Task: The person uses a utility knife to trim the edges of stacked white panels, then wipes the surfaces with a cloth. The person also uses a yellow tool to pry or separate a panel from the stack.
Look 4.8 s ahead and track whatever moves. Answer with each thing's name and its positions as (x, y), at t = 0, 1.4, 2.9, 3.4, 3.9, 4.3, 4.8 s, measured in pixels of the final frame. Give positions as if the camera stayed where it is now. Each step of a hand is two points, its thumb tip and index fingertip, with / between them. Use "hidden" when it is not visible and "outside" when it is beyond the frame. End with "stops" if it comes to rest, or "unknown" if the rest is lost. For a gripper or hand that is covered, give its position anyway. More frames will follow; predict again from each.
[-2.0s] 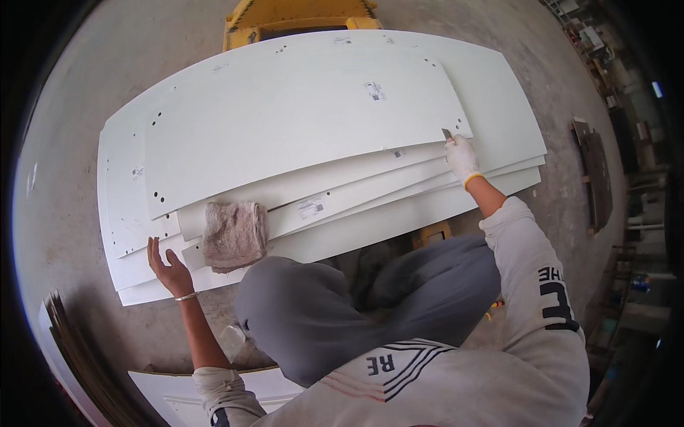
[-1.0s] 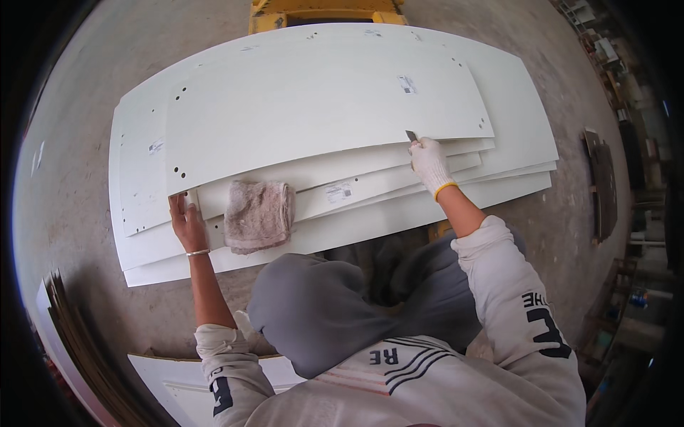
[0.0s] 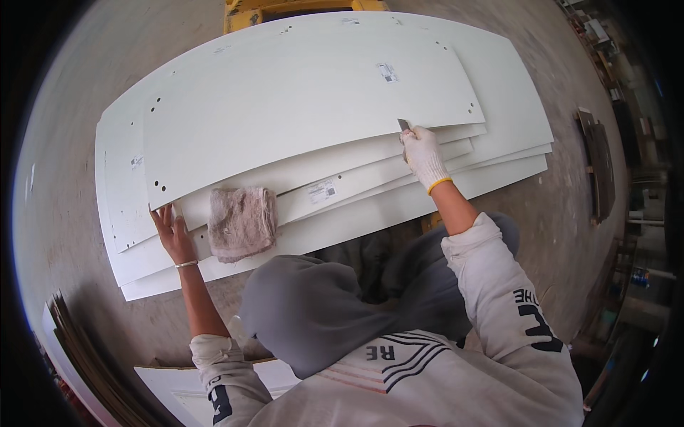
utility knife blade: (404, 126) (310, 142) (197, 180) (187, 184) (188, 186) (203, 180) (195, 178)
left hand: (177, 218)/(151, 207) (180, 217)/(154, 203) (187, 217)/(160, 193) (177, 220)/(165, 197) (155, 249)/(139, 243) stops
right hand: (401, 129)/(400, 141) (310, 149)/(318, 157) (196, 188)/(209, 188) (188, 191)/(200, 191) (186, 194)/(199, 195) (198, 189)/(211, 189) (192, 185)/(205, 187)

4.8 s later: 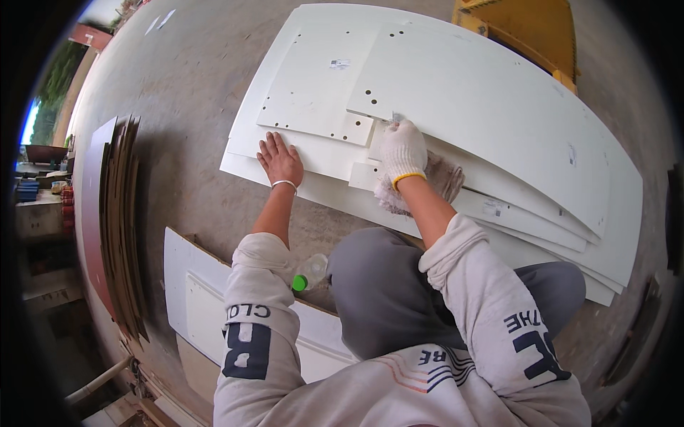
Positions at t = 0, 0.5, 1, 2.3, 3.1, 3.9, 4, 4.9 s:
utility knife blade: (397, 120) (378, 133) (344, 145) (353, 109) (385, 120) (413, 128) (426, 134) (516, 231)
left hand: (291, 146)/(273, 132) (284, 147)/(267, 134) (347, 149)/(358, 153) (351, 111)/(345, 124) (381, 123)/(375, 134) (410, 130)/(401, 144) (422, 136)/(412, 150) (506, 224)/(498, 225)
right hand: (392, 123)/(396, 133) (376, 137)/(375, 149) (370, 181)/(362, 137) (560, 217)/(568, 178) (566, 214)/(569, 176) (560, 216)/(567, 177) stops

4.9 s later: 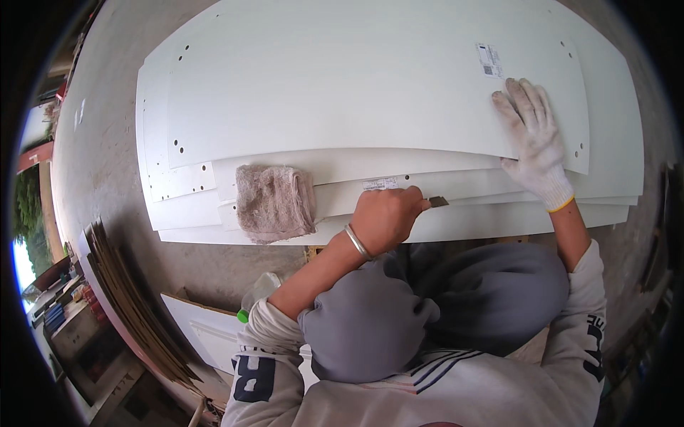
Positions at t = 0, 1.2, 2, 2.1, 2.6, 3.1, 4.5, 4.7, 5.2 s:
utility knife blade: (436, 202) (287, 145) (402, 144) (412, 144) (446, 169) (469, 181) (354, 179) (271, 130) (191, 161)
white panel with drilled corner holes and label: (358, 69) (358, 69) (358, 69) (358, 69) (358, 69) (358, 69) (360, 58) (356, 51) (353, 68)
left hand: (417, 198)/(405, 203) (283, 155)/(289, 171) (398, 154)/(389, 176) (409, 154)/(398, 181) (433, 166)/(423, 184) (457, 178)/(444, 189) (347, 188)/(337, 194) (259, 150)/(260, 156) (195, 164)/(202, 161)
right hand: (507, 150)/(495, 95) (517, 151)/(499, 99) (510, 153)/(497, 99) (509, 152)/(496, 99) (507, 151)/(496, 97) (502, 149)/(494, 96) (537, 179)/(561, 147) (548, 164)/(568, 126) (434, 119)/(409, 76)

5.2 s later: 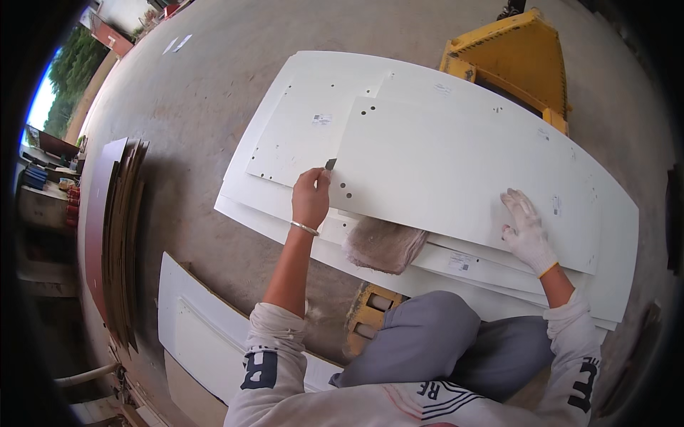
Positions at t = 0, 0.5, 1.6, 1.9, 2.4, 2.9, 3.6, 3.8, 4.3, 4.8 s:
utility knife blade: (329, 165) (343, 165) (348, 128) (339, 168) (331, 196) (307, 235) (297, 253) (304, 260) (359, 231) (513, 176)
white panel with drilled corner holes and label: (470, 176) (469, 178) (460, 175) (460, 175) (460, 175) (460, 175) (460, 175) (460, 175) (478, 182) (477, 191)
left hand: (334, 171)/(334, 172) (334, 169)/(332, 170) (342, 122)/(340, 126) (333, 163)/(329, 168) (325, 194)/(322, 199) (304, 233)/(303, 238) (299, 252)/(294, 263) (305, 259)/(296, 272) (367, 234)/(363, 237) (455, 139)/(450, 118)
right hand: (510, 230)/(507, 199) (471, 199)/(472, 172) (472, 197)/(473, 168) (473, 195)/(473, 167) (473, 193)/(473, 166) (473, 193)/(474, 166) (471, 192)/(473, 166) (469, 193)/(472, 167) (431, 232)/(423, 200) (512, 187)/(505, 184)

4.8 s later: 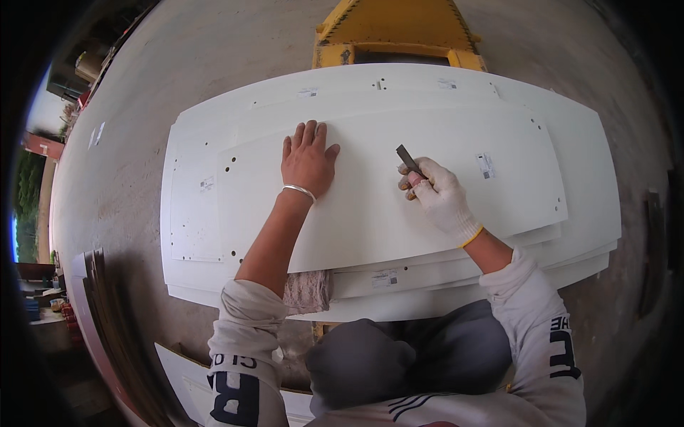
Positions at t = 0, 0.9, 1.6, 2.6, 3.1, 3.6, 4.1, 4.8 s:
utility knife blade: (409, 161) (515, 127) (508, 143) (231, 150) (227, 159) (236, 158) (293, 150) (370, 149)
white panel with drilled corner holes and label: (385, 187) (394, 218) (391, 237) (369, 225) stops
left hand: (332, 145)/(320, 124) (331, 164)/(329, 133) (338, 164)/(326, 134) (350, 155)/(330, 137) (349, 156)/(335, 138) (345, 162)/(339, 153) (331, 171)/(333, 160) (305, 167)/(307, 167)
right hand: (412, 175)/(404, 173) (518, 133)/(511, 118) (514, 143)/(509, 140) (234, 135)/(238, 134) (224, 148)/(229, 148) (239, 142)/(239, 147) (294, 132)/(293, 137) (371, 134)/(372, 136)

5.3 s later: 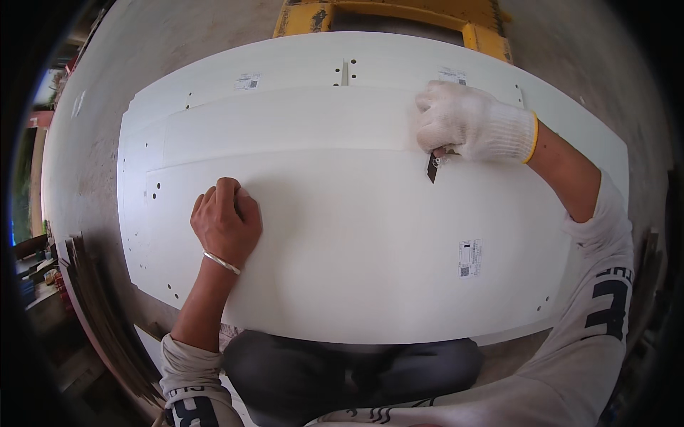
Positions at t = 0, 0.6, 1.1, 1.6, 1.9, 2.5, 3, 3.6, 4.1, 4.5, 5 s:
utility knife blade: (433, 168) (503, 169) (542, 149) (565, 204) (519, 188) (524, 147) (531, 153) (530, 162) (508, 159) (511, 157) (438, 149)
left hand: (237, 193)/(238, 193) (233, 181)/(234, 180) (236, 168)/(235, 169) (281, 167)/(285, 158) (509, 216)/(505, 200) (523, 136)/(517, 137) (535, 145)/(520, 143) (534, 153)/(524, 148) (511, 147)/(505, 144) (514, 147)/(508, 143) (439, 139)/(432, 134)
right hand: (440, 146)/(445, 150) (513, 161)/(510, 157) (547, 155)/(545, 154) (561, 214)/(566, 202) (510, 213)/(522, 195) (481, 247)/(502, 225) (507, 232)/(538, 217) stops

